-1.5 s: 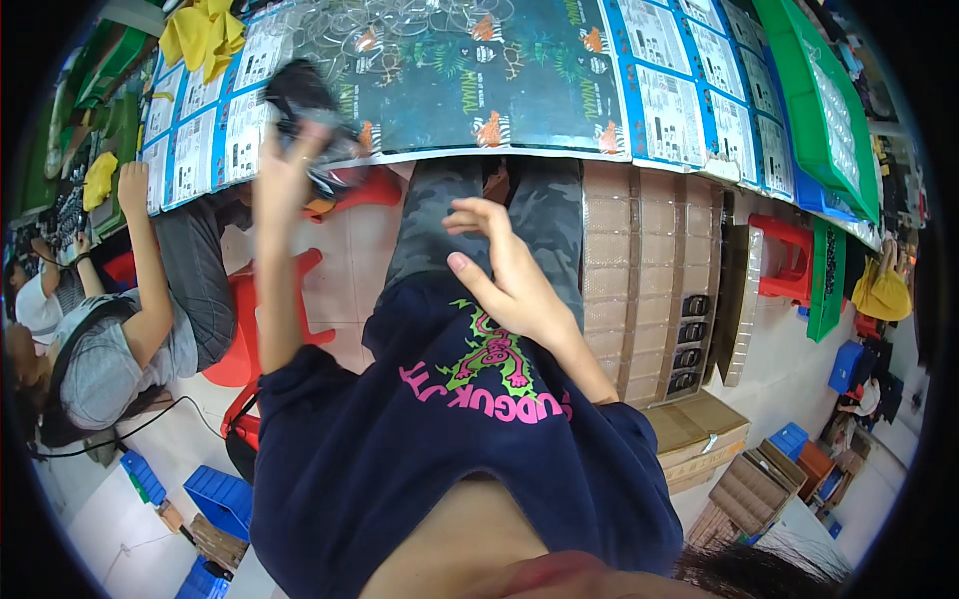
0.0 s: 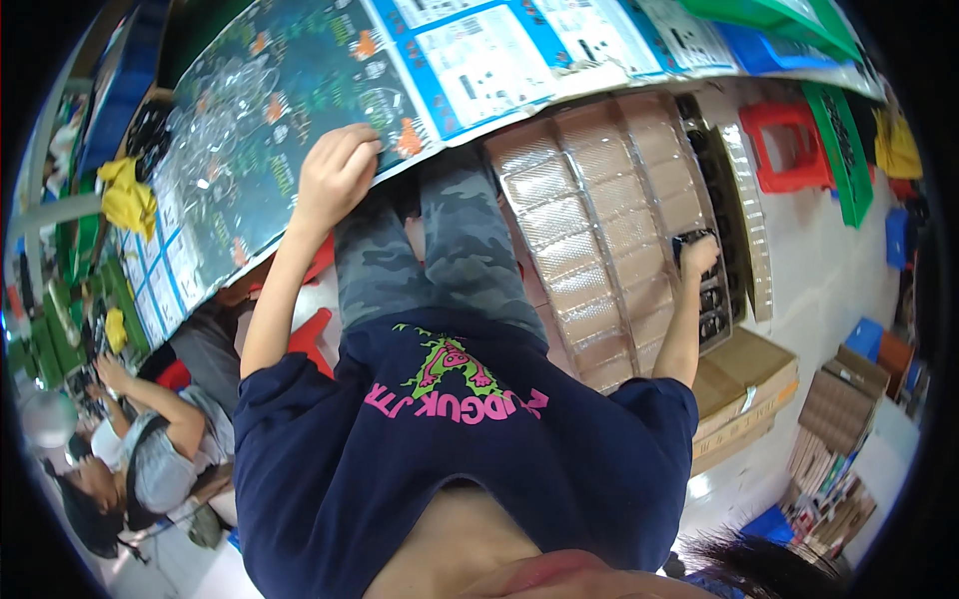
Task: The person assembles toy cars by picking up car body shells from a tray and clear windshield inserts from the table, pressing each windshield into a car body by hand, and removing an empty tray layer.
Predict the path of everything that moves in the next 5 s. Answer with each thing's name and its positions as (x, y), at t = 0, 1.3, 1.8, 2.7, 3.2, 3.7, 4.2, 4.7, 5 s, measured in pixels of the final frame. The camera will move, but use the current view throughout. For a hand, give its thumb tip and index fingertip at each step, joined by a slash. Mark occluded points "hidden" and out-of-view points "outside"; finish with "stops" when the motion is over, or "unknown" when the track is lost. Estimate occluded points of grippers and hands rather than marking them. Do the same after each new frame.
black toy car body shell: (691, 246) (450, 244) (440, 239) (419, 245) (414, 252) (414, 252) (420, 251) (378, 257) (207, 247)
clear plastic windshield insert: (385, 132) (395, 289) (407, 278) (411, 272) (403, 279) (397, 286) (400, 287) (368, 284) (240, 244)
left hand: (370, 154)/(373, 146) (379, 318)/(371, 319) (396, 320)/(396, 312) (400, 253)/(395, 233) (395, 265)/(399, 233) (385, 268)/(390, 235) (386, 267)/(387, 228) (359, 273)/(350, 257) (232, 234)/(231, 225)
right hand: (693, 242)/(705, 238) (436, 232)/(415, 244) (469, 218)/(399, 245) (408, 273)/(413, 232) (408, 280)/(414, 231) (404, 283)/(397, 247) (403, 285)/(397, 243) (377, 281)/(375, 259) (312, 307)/(313, 246)

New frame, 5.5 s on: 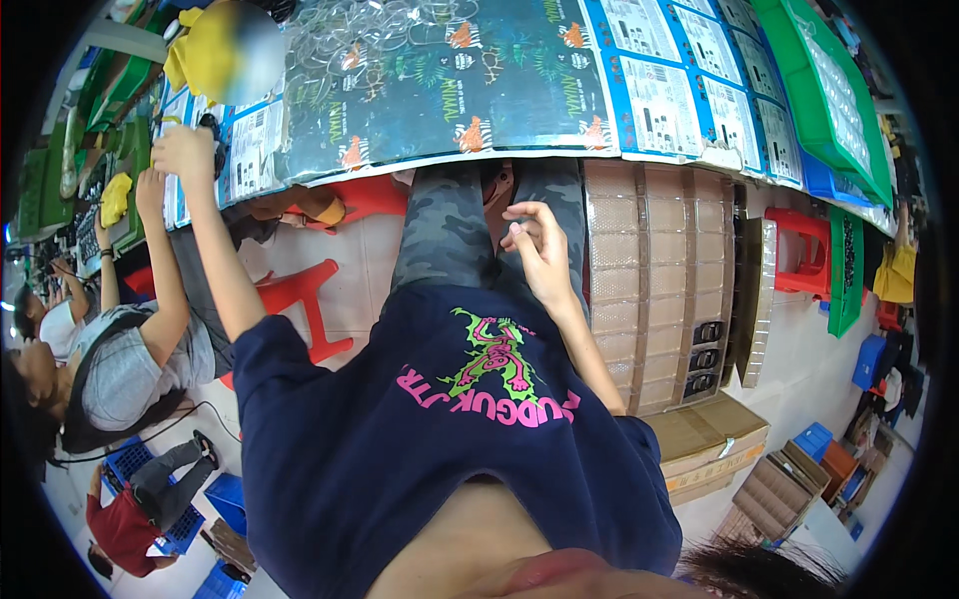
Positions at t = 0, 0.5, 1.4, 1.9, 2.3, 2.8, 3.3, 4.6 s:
black toy car body shell: (208, 147) (232, 148) hidden hidden hidden hidden hidden hidden
black toy car body shell: (707, 332) (707, 332) (701, 342) (659, 292) (585, 245) (564, 233) (536, 224) (525, 223)
clear plastic windshield insert: hidden hidden (585, 175) (610, 218) (574, 263) (553, 254) (530, 253) (529, 259)
left hand: (202, 123)/(179, 132) (461, 26)/(434, 24) (568, 180)/(581, 181) (576, 238)/(588, 239) (533, 282)/(543, 284) (516, 277)/(525, 279) (507, 285)/(518, 284) (533, 230)/(530, 191)
right hand: (512, 226)/(513, 212) (639, 280)/(638, 275) (710, 338)/(721, 335) (663, 292)/(653, 295) (578, 235)/(561, 245) (595, 213)/(541, 212) (576, 227)/(538, 211) (588, 234)/(546, 219)

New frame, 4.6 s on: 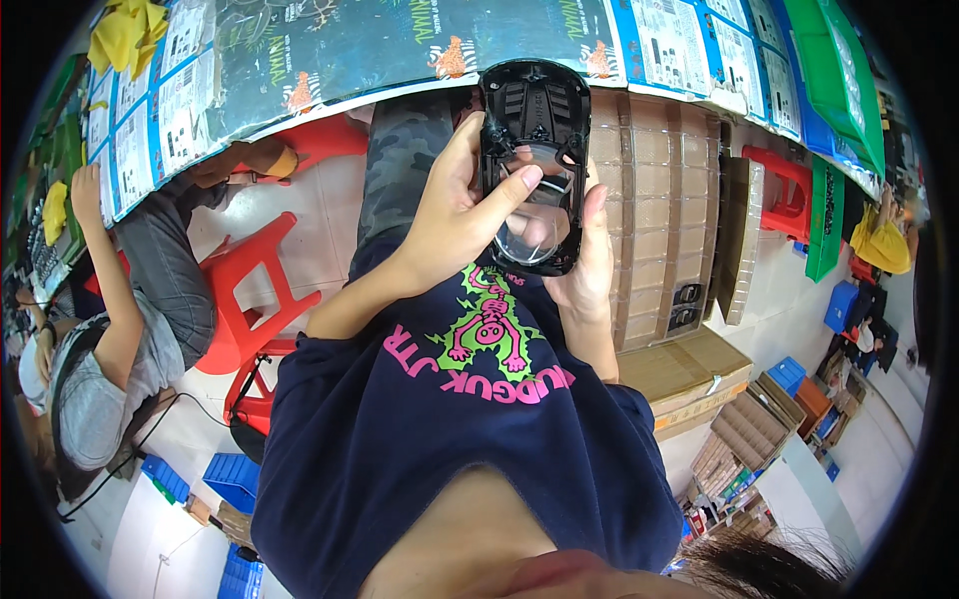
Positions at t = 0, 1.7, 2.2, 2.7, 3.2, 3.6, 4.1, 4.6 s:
black toy car body shell: (533, 165) (532, 157) (508, 155) (151, 104) (152, 99) (159, 90) (159, 90) hidden
black toy car body shell: (688, 294) (688, 294) (688, 294) (688, 294) (683, 294) (683, 295) (687, 300) (650, 202)
clear plastic windshield insert: (533, 207) (532, 188) (513, 183) (154, 114) hidden hidden hidden hidden
clear plastic windshield insert: hidden hidden hidden hidden hidden hidden outside (594, 72)
left hand: (539, 172)/(531, 123) (526, 169)/(524, 135) (513, 153)/(503, 127) (145, 107)/(145, 106) (139, 72)/(119, 68) outside outside (549, 86)/(562, 79)
right hand: (606, 178)/(552, 157) (542, 186)/(546, 165) (527, 183)/(536, 167) (630, 207)/(638, 200) (678, 289)/(678, 298) (675, 292)/(679, 296) (702, 284)/(700, 289) (625, 224)/(641, 207)

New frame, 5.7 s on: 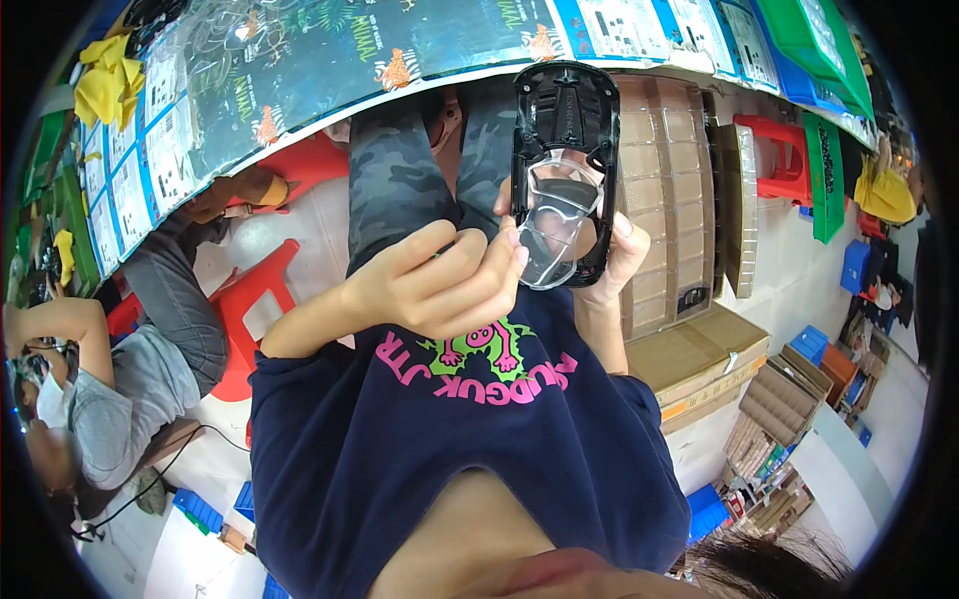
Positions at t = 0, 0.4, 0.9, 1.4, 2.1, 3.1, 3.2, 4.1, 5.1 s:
black toy car body shell: (565, 172) (553, 174) (557, 179) (529, 178) (512, 177) (486, 165) (464, 162) (133, 162) (133, 162)
clear plastic windshield insert: (556, 225) (546, 226) (551, 238) (537, 228) (520, 208) (490, 192) (474, 186) hidden hidden
left hand: (495, 259)/(506, 255) (487, 254)/(504, 255) (488, 271)/(503, 263) (488, 261)/(507, 250) (512, 185)/(508, 152) (486, 167)/(481, 131) (465, 163)/(454, 130) outside (454, 36)/(470, 16)
right hand: (622, 205)/(542, 159) (615, 212)/(560, 150) (624, 222)/(547, 162) (592, 220)/(532, 159) (560, 214)/(515, 159) (500, 189)/(499, 170) (484, 186)/(484, 165) (478, 177)/(472, 152) (681, 289)/(693, 292)

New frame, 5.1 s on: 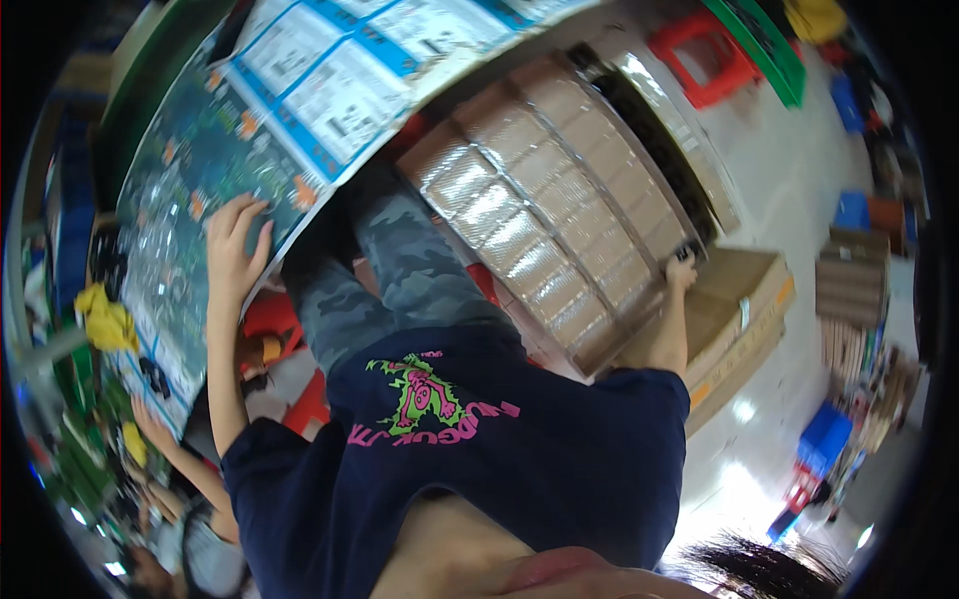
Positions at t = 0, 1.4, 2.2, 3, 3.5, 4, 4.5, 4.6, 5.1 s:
black toy car body shell: (683, 255) (366, 300) (269, 358) (289, 313) (287, 317) (296, 310) (315, 295) (316, 296) (299, 304)
clear plastic windshield insert: (264, 187) (321, 287) (301, 365) (346, 299) (340, 305) (343, 307) (351, 298) (351, 300) (326, 305)
left hand: (263, 223)/(259, 203) (335, 316)/(328, 309) (334, 438)/(306, 346) (329, 278)/(321, 261) (319, 281)/(317, 265) (320, 281)/(317, 263) (336, 284)/(329, 265) (337, 285)/(328, 265) (314, 294)/(304, 278)
right hand: (675, 256)/(691, 251) (413, 297)/(441, 222) (325, 344)/(332, 348) (341, 295)/(337, 277) (333, 283)/(332, 274) (342, 288)/(335, 274) (357, 289)/(342, 270) (356, 290)/(342, 270) (336, 296)/(321, 281)

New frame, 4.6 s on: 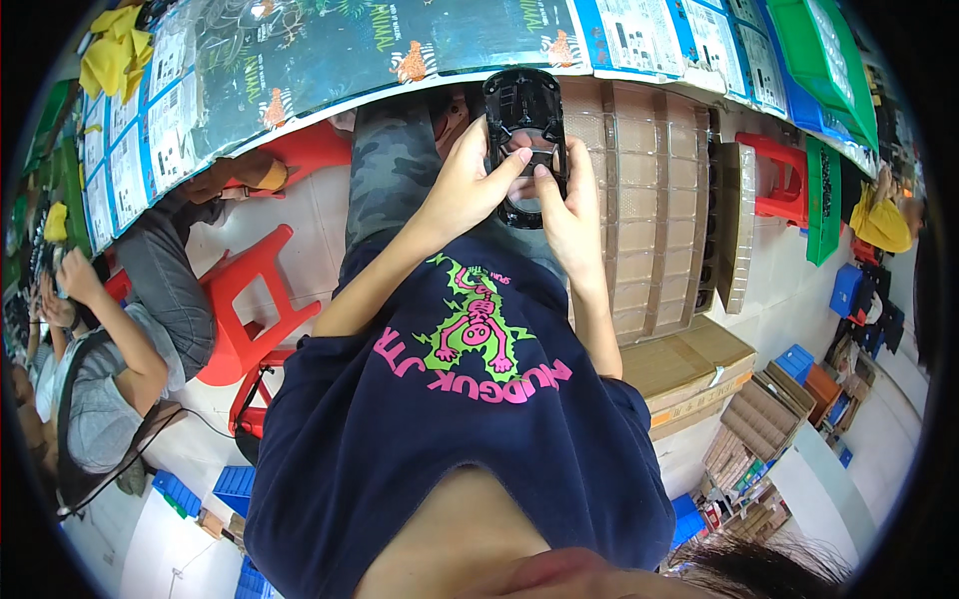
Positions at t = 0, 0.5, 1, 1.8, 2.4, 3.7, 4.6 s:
black toy car body shell: (526, 147) (504, 141) (148, 130) (135, 146) (135, 146) hidden hidden
clear plastic windshield insert: (526, 174) (506, 161) (159, 142) hidden hidden hidden hidden
cardboard compartment tray layer: (637, 214) (637, 214) (637, 214) (613, 211) (657, 225) (725, 206) (745, 204)
left hand: (527, 151)/(528, 125) (505, 141)/(503, 118) (144, 132)/(141, 127) (513, 130)/(524, 122) (551, 155)/(543, 155) (662, 245)/(655, 217) (859, 406)/(845, 442)
right hand: (538, 168)/(538, 141) (525, 161)/(522, 135) (445, 205)/(456, 126) (613, 241)/(628, 250) (669, 226)/(683, 236) (772, 211)/(772, 210) (740, 244)/(756, 239)

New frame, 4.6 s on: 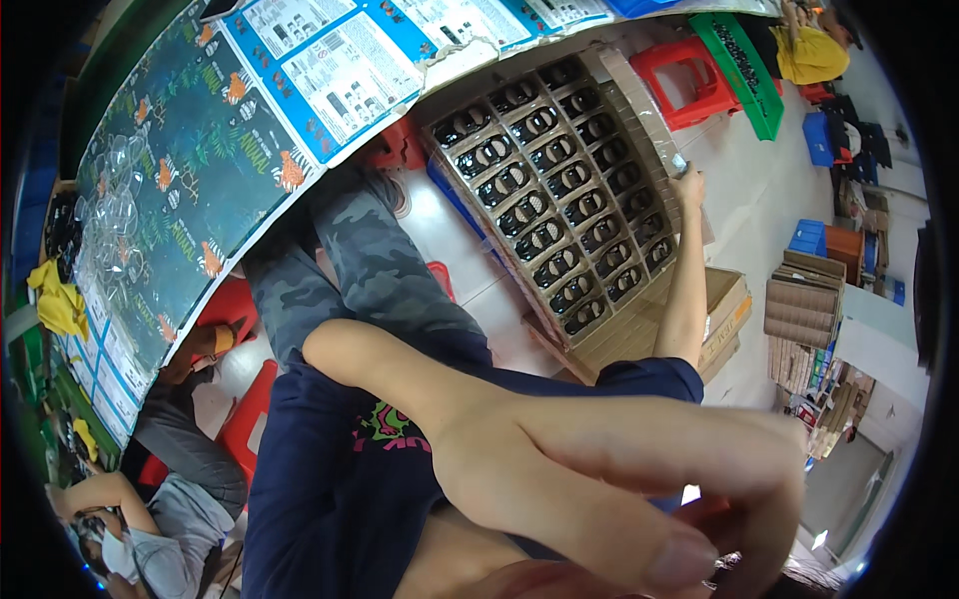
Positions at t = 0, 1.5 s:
cardboard compartment tray layer: (653, 132) (673, 176)
left hand: (705, 547)/(716, 565) (234, 409)/(244, 407)
right hand: (671, 175)/(685, 159) (538, 232)/(568, 222)

